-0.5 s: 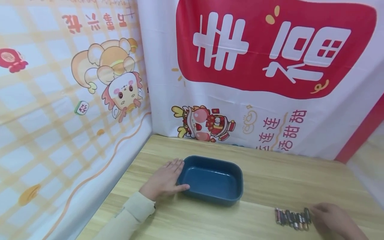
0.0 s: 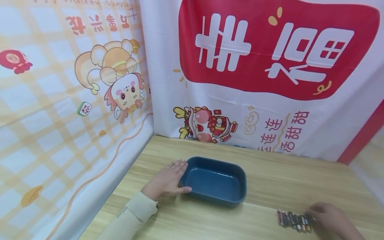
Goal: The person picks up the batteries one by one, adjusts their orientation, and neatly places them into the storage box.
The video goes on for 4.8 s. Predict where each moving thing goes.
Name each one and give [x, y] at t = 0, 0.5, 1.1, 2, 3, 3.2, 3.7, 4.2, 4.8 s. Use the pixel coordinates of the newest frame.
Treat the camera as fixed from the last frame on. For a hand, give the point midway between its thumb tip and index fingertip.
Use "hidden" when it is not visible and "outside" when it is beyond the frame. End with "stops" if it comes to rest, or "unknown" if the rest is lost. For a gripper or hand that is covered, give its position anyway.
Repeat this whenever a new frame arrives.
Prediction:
black battery: [310, 219] [309, 218] [306, 211] [287, 192] [258, 181] [253, 180] [245, 178] [233, 176] [224, 178]
right hand: [302, 212] [305, 214] [300, 206] [283, 187] [255, 176] [250, 175] [242, 173] [228, 170] [219, 173]

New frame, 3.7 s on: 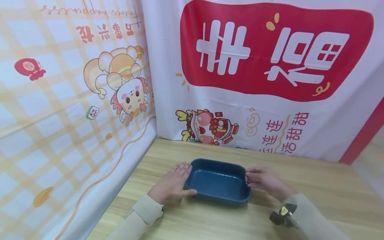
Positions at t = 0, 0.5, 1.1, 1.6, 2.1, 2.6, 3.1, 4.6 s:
black battery: [247, 178] [234, 176] [225, 178] [217, 179] [213, 179] [208, 181] [201, 180] [194, 182]
right hand: [243, 173] [229, 170] [221, 173] [213, 173] [209, 173] [204, 175] [197, 174] [190, 177]

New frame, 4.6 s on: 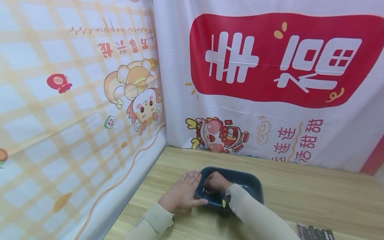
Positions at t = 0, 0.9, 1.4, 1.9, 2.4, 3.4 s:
right hand: [201, 184] [201, 183] [203, 184] [210, 182] [222, 180] [253, 184]

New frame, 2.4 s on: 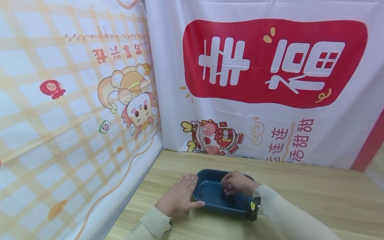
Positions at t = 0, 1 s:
right hand: [218, 181] [248, 184]

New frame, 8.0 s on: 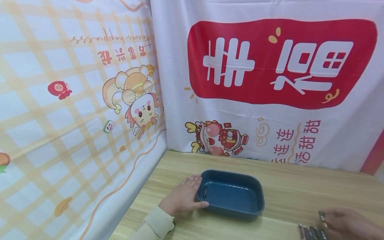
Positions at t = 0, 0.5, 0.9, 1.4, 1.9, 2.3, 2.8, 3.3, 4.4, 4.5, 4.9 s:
black and gold battery: hidden hidden [300, 207] [287, 200] [271, 198] [262, 196] [250, 194] [238, 195] [220, 199] [218, 199] [213, 198]

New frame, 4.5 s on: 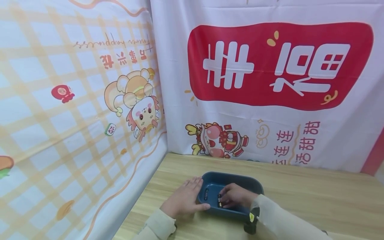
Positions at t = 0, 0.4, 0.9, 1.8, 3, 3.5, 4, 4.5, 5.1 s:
black and gold battery: [220, 201] [215, 200] [211, 200] [210, 197] [212, 196] stops
right hand: [217, 197] [211, 197] [208, 197] [206, 195] [211, 190] [218, 190] [232, 194] [243, 192] [258, 195]

